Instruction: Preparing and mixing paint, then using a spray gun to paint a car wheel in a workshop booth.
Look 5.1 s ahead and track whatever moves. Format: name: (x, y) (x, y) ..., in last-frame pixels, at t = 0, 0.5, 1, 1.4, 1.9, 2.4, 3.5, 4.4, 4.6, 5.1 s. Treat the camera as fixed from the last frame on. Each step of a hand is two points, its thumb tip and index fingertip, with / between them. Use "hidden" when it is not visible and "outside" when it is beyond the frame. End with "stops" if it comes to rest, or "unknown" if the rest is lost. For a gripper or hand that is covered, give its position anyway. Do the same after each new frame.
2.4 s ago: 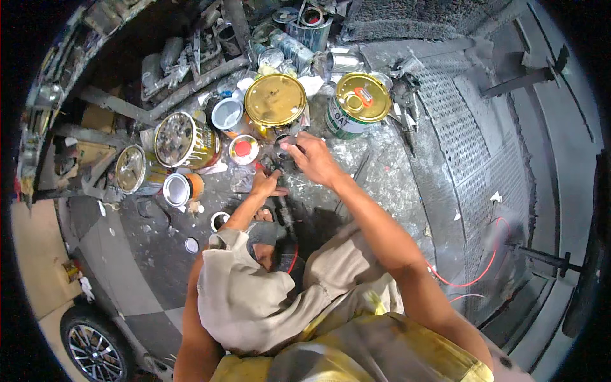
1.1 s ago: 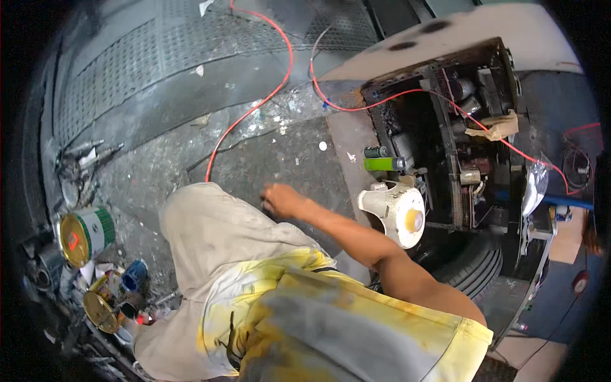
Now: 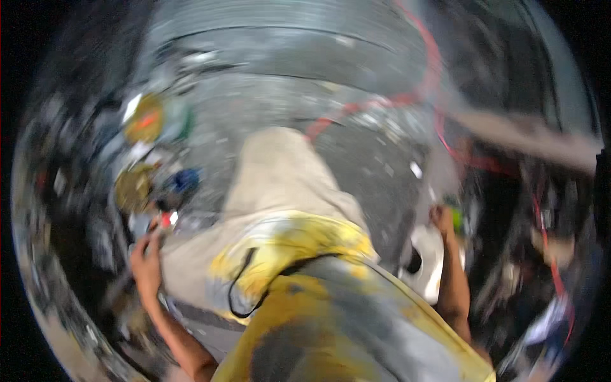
green paint can with gold lid: (156, 119) (156, 119) (165, 112) (164, 119) (166, 121) (164, 120) (134, 102) (127, 106) (143, 114) (158, 132)
spray gun with metal cup: (181, 209) (181, 209) (186, 216) (193, 207) (189, 212) (177, 207) (156, 168) (159, 166) (159, 196) (183, 230)
mixing stick with pale blue-gray tip: hidden (161, 195) (161, 195) (173, 188) (177, 178) (147, 160) (109, 122) (107, 124) (108, 157) (147, 211)
left hand: (153, 237)/(153, 237) (198, 336)/(190, 329) (196, 220)/(202, 216) (198, 196)/(209, 196) (206, 204)/(208, 204) (193, 198)/(205, 204) (168, 155)/(188, 174) (167, 159)/(181, 167) (167, 185)/(178, 183) (196, 220)/(203, 219)
right hand: (430, 205)/(432, 210) (178, 165)/(181, 154) (176, 121)/(152, 94) (181, 124)/(147, 106) (183, 101)/(148, 119) (184, 104)/(142, 122) (158, 87)/(115, 111) (157, 98)/(108, 113) (164, 116)/(121, 113) (172, 135)/(134, 120)

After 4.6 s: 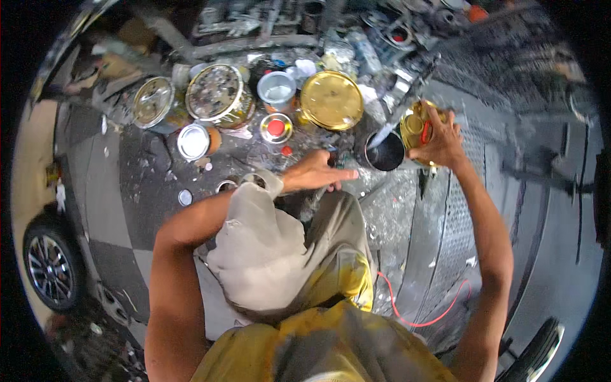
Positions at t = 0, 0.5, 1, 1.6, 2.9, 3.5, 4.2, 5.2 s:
green paint can with gold lid: (416, 131) (382, 130) (378, 133) stops
spray gun with metal cup: (339, 160) (284, 175) (283, 169) (285, 182) (292, 167) (266, 161) (252, 171) (250, 175)
mixing stick with pale blue-gray tip: (406, 103) (316, 131) (312, 175) (325, 203) (319, 142) (262, 100) (245, 106) (243, 115)
left hand: (355, 176)/(343, 173) (299, 195)/(285, 186) (295, 195)/(283, 183) (294, 201)/(287, 197) (303, 179)/(293, 175) (276, 159)/(276, 163) (260, 187)/(263, 188) (193, 201)/(200, 201)
right hand: (411, 158)/(423, 103) (379, 148)/(399, 101) (295, 186)/(292, 167) (316, 203)/(313, 193) (313, 142)/(320, 150) (302, 153)/(302, 147) (270, 124)/(274, 114) (270, 29)/(291, 28)

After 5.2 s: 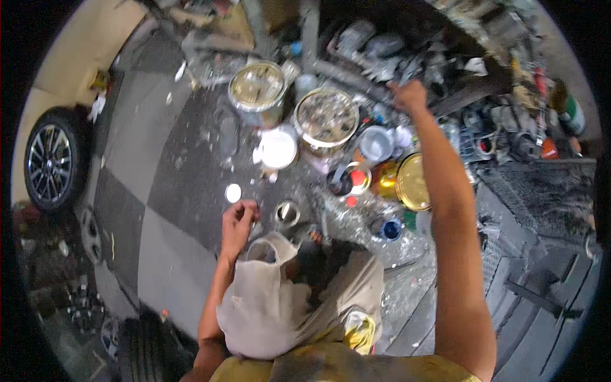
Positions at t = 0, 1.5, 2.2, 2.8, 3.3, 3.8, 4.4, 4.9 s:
spray gun with metal cup: (317, 212) (317, 212) (317, 212) (317, 212) (317, 212) (321, 208) (328, 216) (333, 219)
mixing stick with pale blue-gray tip: (347, 156) (347, 156) (347, 156) (347, 156) (347, 156) (347, 156) (360, 156) (388, 179)
small open tin of brown paint: (287, 213) (345, 246) (370, 269) (367, 227) (369, 210) (371, 221) stops
dark stained mixing stick: (405, 76) (405, 293) (390, 304) (385, 252) (384, 221) (397, 223) (412, 227) (428, 241)
left hand: (254, 203)/(259, 207) (335, 253)/(345, 226) (353, 274)/(373, 257) (363, 237)/(365, 211) (363, 221)/(359, 196) (323, 198)/(303, 199) (335, 218)/(334, 219) (341, 226)/(337, 227)
right hand: (392, 83)/(407, 92) (429, 311)/(435, 305) (386, 305)/(392, 300) (389, 256)/(390, 249) (390, 225)/(390, 219) (390, 220)/(390, 217) (417, 226)/(412, 222) (452, 251)/(441, 246)

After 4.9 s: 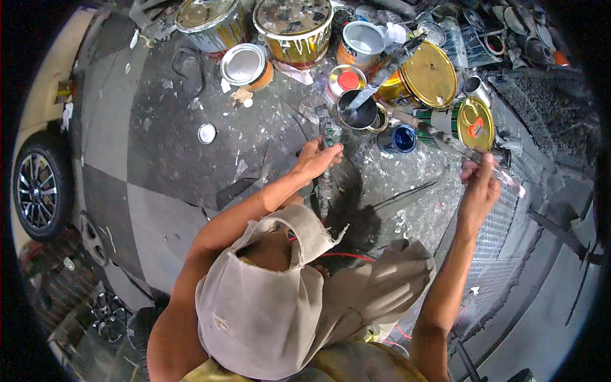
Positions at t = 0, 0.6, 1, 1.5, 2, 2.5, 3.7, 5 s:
spray gun with metal cup: (328, 137) (328, 135) (328, 135) (314, 132) (320, 129) (329, 131) (333, 146) (311, 130)
mixing stick with pale blue-gray tip: (387, 73) (393, 74) (393, 75) (352, 64) (372, 68) (390, 67) (412, 140) (354, 107)
dark stained mixing stick: (453, 146) (453, 152) (449, 156) (425, 128) (456, 133) (448, 135) hidden (424, 121)
left hand: (340, 145)/(336, 148) (340, 147)/(337, 146) (341, 148)/(338, 146) (324, 139)/(323, 140) (332, 140)/(327, 141) (339, 142)/(336, 142) (339, 162)/(334, 162) (326, 135)/(326, 133)
right hand: (487, 157)/(470, 153) (492, 166)/(476, 153) (488, 172)/(473, 156) (433, 125)/(426, 128) (479, 132)/(461, 137) (487, 142)/(467, 131) (393, 134)/(401, 128) (345, 110)/(343, 98)

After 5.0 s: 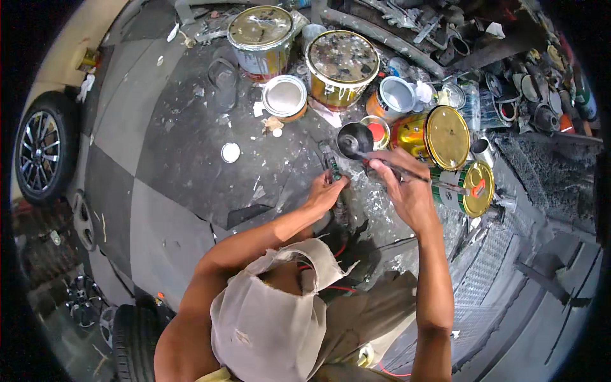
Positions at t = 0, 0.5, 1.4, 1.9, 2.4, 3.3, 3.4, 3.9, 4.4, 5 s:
spray gun with metal cup: (334, 170) (333, 151) (335, 146) (332, 152) stops
mixing stick with pale blue-gray tip: (390, 165) (380, 135) (371, 93) stops
silver-gray mixing stick: hidden (440, 29) (440, 29) (434, 32) (458, 44) (465, 231) (446, 218) (438, 222) (450, 252) (437, 212)
left hand: (346, 177)/(344, 174) (348, 160)/(345, 164) (339, 155)/(332, 160) (307, 160)/(308, 167) (334, 179)/(330, 184) (418, 214)/(420, 204) (442, 222)/(443, 216) (448, 216)/(441, 218) (434, 247)/(426, 256) (404, 212)/(402, 179)
right hand: (380, 165)/(380, 154) (364, 133)/(365, 128) (448, 324)/(457, 309) (434, 35)/(434, 53) (467, 63)/(466, 64) (462, 290)/(459, 288) (441, 281)/(438, 278) (422, 256)/(417, 251) (465, 269)/(460, 260) (424, 208)/(429, 205)

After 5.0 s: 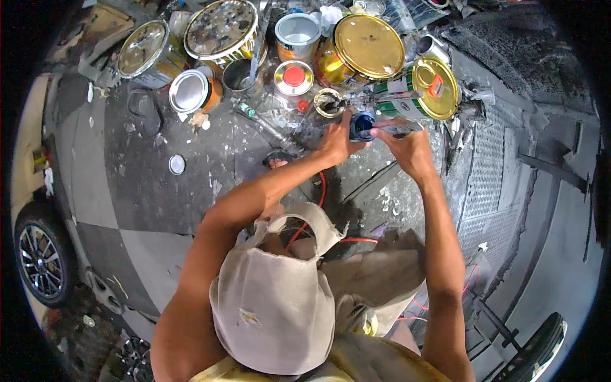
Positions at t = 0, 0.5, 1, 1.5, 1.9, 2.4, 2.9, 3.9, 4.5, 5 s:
spray gun with metal cup: (256, 118) (256, 118) (262, 122) (273, 142) (285, 157) (295, 164) (310, 162) (311, 159) (310, 158) (305, 162)
mixing stick with pale blue-gray tip: (259, 46) (259, 46) (259, 46) (280, 67) (307, 73) (363, 126) (378, 126) (399, 150) (397, 150) (391, 155)
silver-gray mixing stick: (391, 131) (383, 155) (378, 154) (387, 151) (378, 157) (395, 155) (416, 171) (412, 187) (395, 201) (388, 204)
small open tin of blue paint: (362, 126) (354, 146) stops
left hand: (365, 144)/(350, 112) (353, 164)/(348, 129) (254, 106)/(252, 118) (267, 127)/(268, 128) (288, 147)/(284, 145) (307, 168)/(298, 159) (324, 167)/(309, 159) (327, 172)/(312, 154) stops
right hand: (377, 132)/(383, 126) (372, 156)/(374, 147) (367, 157)/(367, 147) (368, 154)/(368, 146) (369, 158)/(366, 149) (392, 154)/(389, 153) (438, 170)/(424, 167) (460, 197)/(445, 180) (424, 202)/(416, 185) (402, 195)/(396, 179)

